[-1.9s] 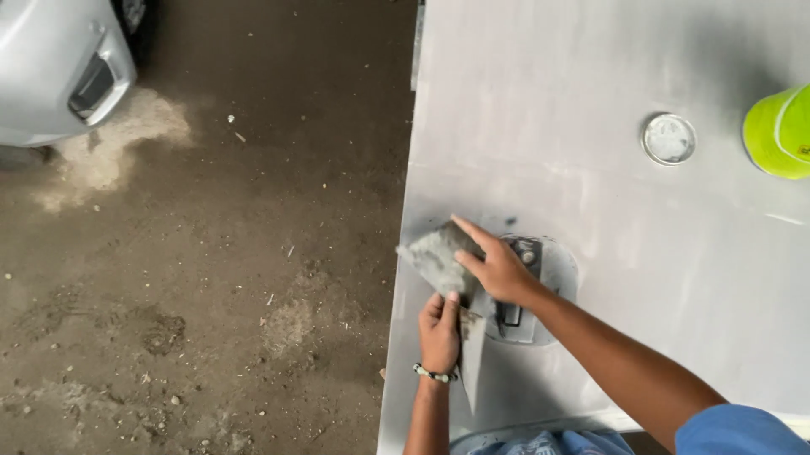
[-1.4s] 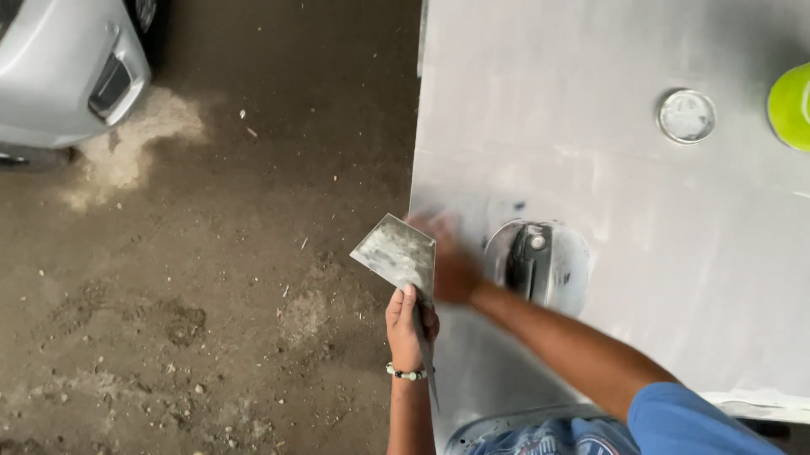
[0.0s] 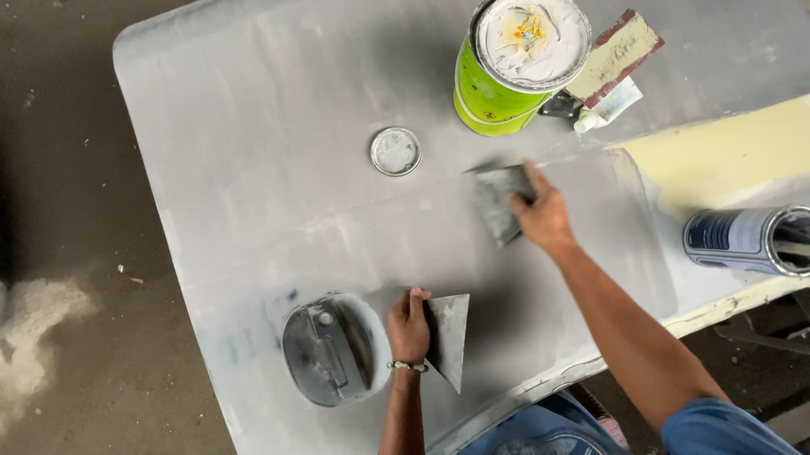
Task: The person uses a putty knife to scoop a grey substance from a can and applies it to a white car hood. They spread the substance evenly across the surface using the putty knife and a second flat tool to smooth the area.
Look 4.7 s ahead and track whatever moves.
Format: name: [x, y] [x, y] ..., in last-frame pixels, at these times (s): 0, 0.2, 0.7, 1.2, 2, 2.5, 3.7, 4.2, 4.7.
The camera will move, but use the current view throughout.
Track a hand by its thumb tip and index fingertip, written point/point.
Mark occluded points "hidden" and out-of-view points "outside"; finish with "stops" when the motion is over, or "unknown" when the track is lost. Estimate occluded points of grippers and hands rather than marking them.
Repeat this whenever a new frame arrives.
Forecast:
small mottled metal putty scraper: [501, 197] [519, 176] [499, 170] [490, 142] [450, 185] [404, 211] [441, 168] [514, 199] [636, 177]
large grey metal putty scraper: [447, 334] [440, 329] [452, 248] [436, 263] [428, 309] [408, 310] [393, 322] [397, 313] [493, 302]
left hand: [415, 288]/[427, 296] [411, 285]/[423, 292] [434, 205]/[411, 186] [423, 220]/[418, 203] [397, 279]/[418, 279] [368, 289]/[385, 290] [359, 293]/[382, 297] [362, 285]/[383, 287] [459, 276]/[463, 290]
right hand: [512, 198]/[527, 161] [527, 170]/[543, 141] [508, 168]/[519, 134] [495, 127]/[497, 108] [461, 175]/[454, 157] [407, 200]/[395, 180] [448, 157]/[444, 135] [522, 195]/[529, 175] [657, 171]/[672, 158]

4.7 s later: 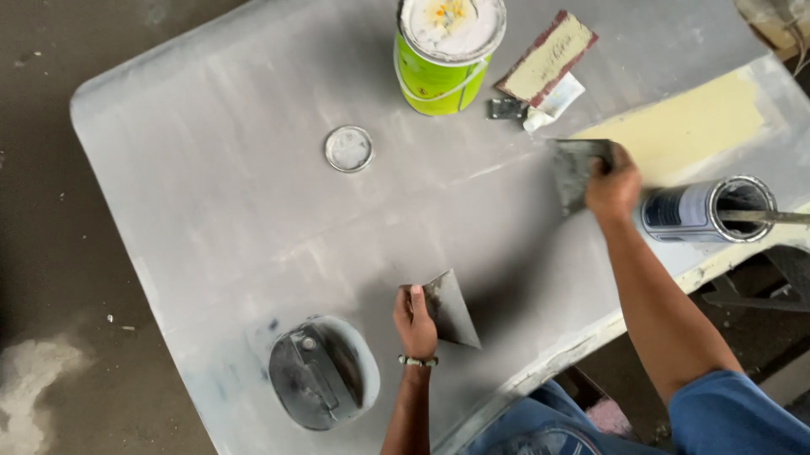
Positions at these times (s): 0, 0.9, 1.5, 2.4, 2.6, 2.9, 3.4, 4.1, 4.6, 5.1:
small mottled metal putty scraper: [577, 172] [572, 135] [546, 125] [535, 150] [550, 157] [515, 205] [447, 313] [387, 379] [411, 338] [546, 259]
large grey metal putty scraper: [451, 310] [460, 302] [457, 299] [458, 302] [457, 308] [455, 310] [448, 390] outside [417, 417] [464, 391]
left hand: [414, 288]/[422, 301] [423, 281]/[430, 297] [421, 280]/[429, 294] [421, 282]/[431, 294] [419, 287]/[427, 300] [415, 286]/[419, 302] [430, 337]/[442, 353] [377, 403]/[401, 404] [389, 368]/[404, 371] [437, 343]/[443, 333]
right hand: [594, 164]/[607, 150] [587, 123]/[593, 105] [559, 121]/[559, 98] [550, 142]/[550, 120] [564, 149]/[566, 129] [531, 196]/[538, 178] [539, 222]/[553, 199] [437, 313]/[454, 270] [451, 314]/[433, 310] [563, 259]/[569, 249]

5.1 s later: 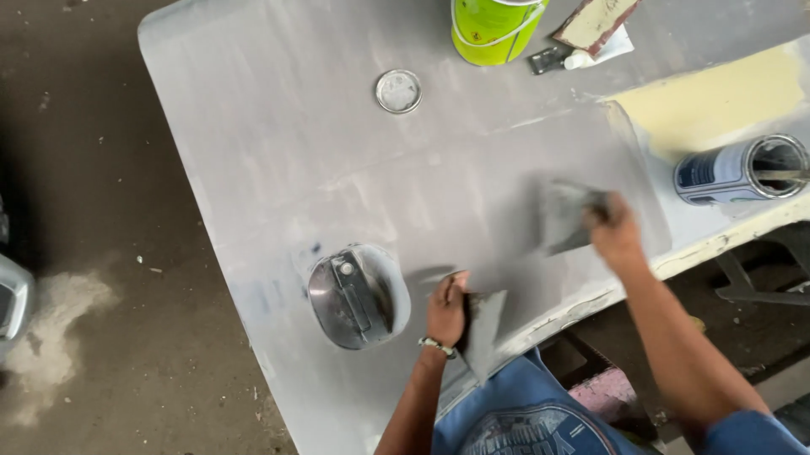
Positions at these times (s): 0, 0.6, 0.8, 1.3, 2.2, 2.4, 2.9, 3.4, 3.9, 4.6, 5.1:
small mottled metal putty scraper: [568, 214] [532, 199] [415, 232] [415, 278] [450, 249] [443, 229] [428, 224] [441, 234] [384, 264] [334, 363] [335, 382]
large grey metal putty scraper: [481, 329] [427, 326] [419, 337] [405, 357] [437, 344] [443, 347] [437, 332] [430, 334] [381, 354] outside outside
left hand: [459, 281]/[464, 275] [405, 286]/[417, 287] [389, 301]/[399, 301] [393, 310]/[405, 323] [414, 305]/[430, 302] [413, 302]/[406, 281] [410, 291]/[402, 271] [414, 289]/[420, 279] [363, 304]/[374, 311] [324, 418]/[340, 418] [330, 440]/[348, 441]
right hand: [586, 213]/[592, 205] [540, 193]/[565, 178] [420, 228]/[442, 209] [415, 294]/[417, 287] [432, 265]/[437, 266] [431, 255]/[440, 262] [413, 250]/[422, 251] [423, 255]/[424, 254] [390, 189]/[420, 144] [275, 259]/[271, 222] [341, 341]/[321, 350]

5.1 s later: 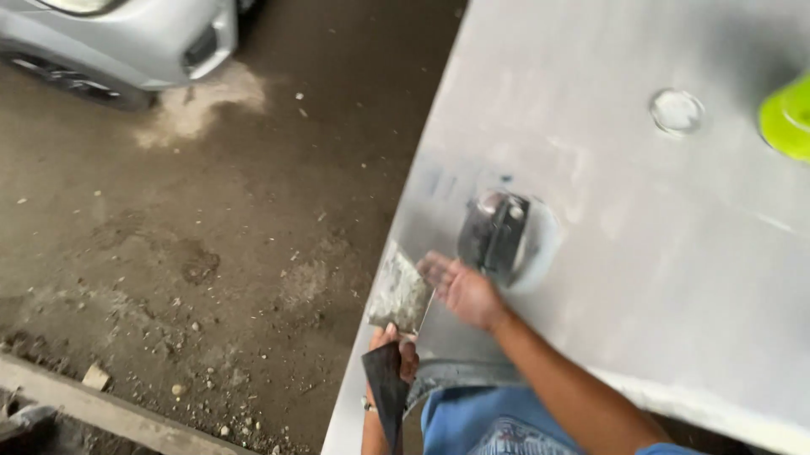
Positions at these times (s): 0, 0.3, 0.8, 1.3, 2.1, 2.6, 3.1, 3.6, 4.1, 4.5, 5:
small mottled metal putty scraper: [399, 292] [497, 298] [573, 250] [560, 250] stops
large grey metal putty scraper: [385, 383] [471, 362] [626, 315] outside outside outside outside outside outside outside outside
left hand: [390, 326]/[403, 338] [483, 321]/[488, 329] [612, 280]/[604, 279] outside outside outside outside outside outside outside outside
right hand: [458, 260]/[429, 256] [691, 228]/[593, 200] outside/[781, 261] outside outside outside outside outside outside outside outside

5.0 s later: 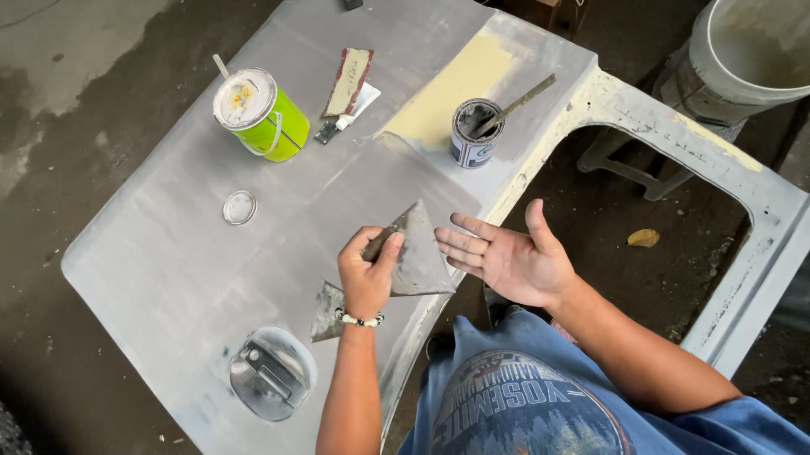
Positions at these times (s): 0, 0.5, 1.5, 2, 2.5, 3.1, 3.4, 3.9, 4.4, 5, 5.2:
large grey metal putty scraper: [416, 255] [427, 251] [409, 240] [436, 250] [435, 249] [436, 248] [442, 252] [456, 264] [446, 264] [456, 262] [472, 273]
left hand: [398, 236]/[396, 242] [415, 232]/[409, 235] [392, 222]/[387, 228] [421, 230]/[414, 235] [417, 231]/[410, 236] [414, 230]/[409, 232] [423, 233]/[417, 237] [444, 242]/[438, 244] [432, 243]/[427, 245] [441, 247]/[435, 252] [463, 255]/[454, 258]
right hand: [539, 197]/[447, 219] [522, 207]/[448, 227] [533, 193]/[447, 218] [530, 195]/[451, 218] [534, 202]/[449, 225] [525, 220]/[450, 241] [525, 221]/[445, 246] [497, 291]/[452, 247] [491, 340]/[446, 246] [551, 191]/[440, 211] [548, 187]/[437, 203]

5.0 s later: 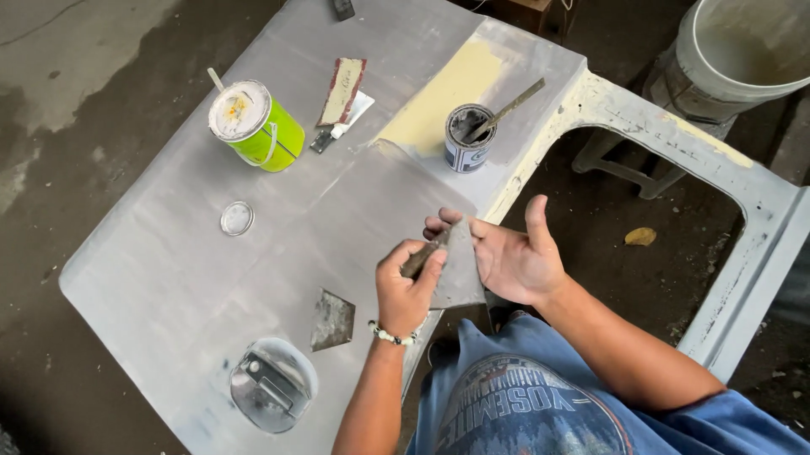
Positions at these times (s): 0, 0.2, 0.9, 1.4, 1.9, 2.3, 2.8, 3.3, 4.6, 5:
small mottled metal putty scraper: [332, 320] [332, 320] [332, 320] [332, 320] [332, 320] [332, 320] [341, 309] [369, 314] [463, 301] [369, 333]
large grey metal putty scraper: [457, 268] [473, 279] [421, 261] [440, 264] [465, 284] [444, 264] [444, 300] [462, 314] [477, 330] [378, 354]
left hand: [442, 254]/[436, 259] [463, 261]/[455, 264] [396, 245]/[394, 249] [425, 251]/[422, 254] [454, 268]/[450, 269] [437, 291]/[437, 264] [376, 312]/[324, 308] [368, 309]/[357, 310] [400, 290]/[380, 272] [479, 310]/[502, 302]
right hand: [548, 196]/[440, 218] [545, 191]/[436, 211] [549, 191]/[437, 208] [546, 217]/[461, 190] [489, 229]/[441, 236] [455, 292]/[449, 276] [451, 302]/[443, 296] [472, 303]/[470, 277] [488, 281]/[481, 289] [397, 311]/[391, 309]

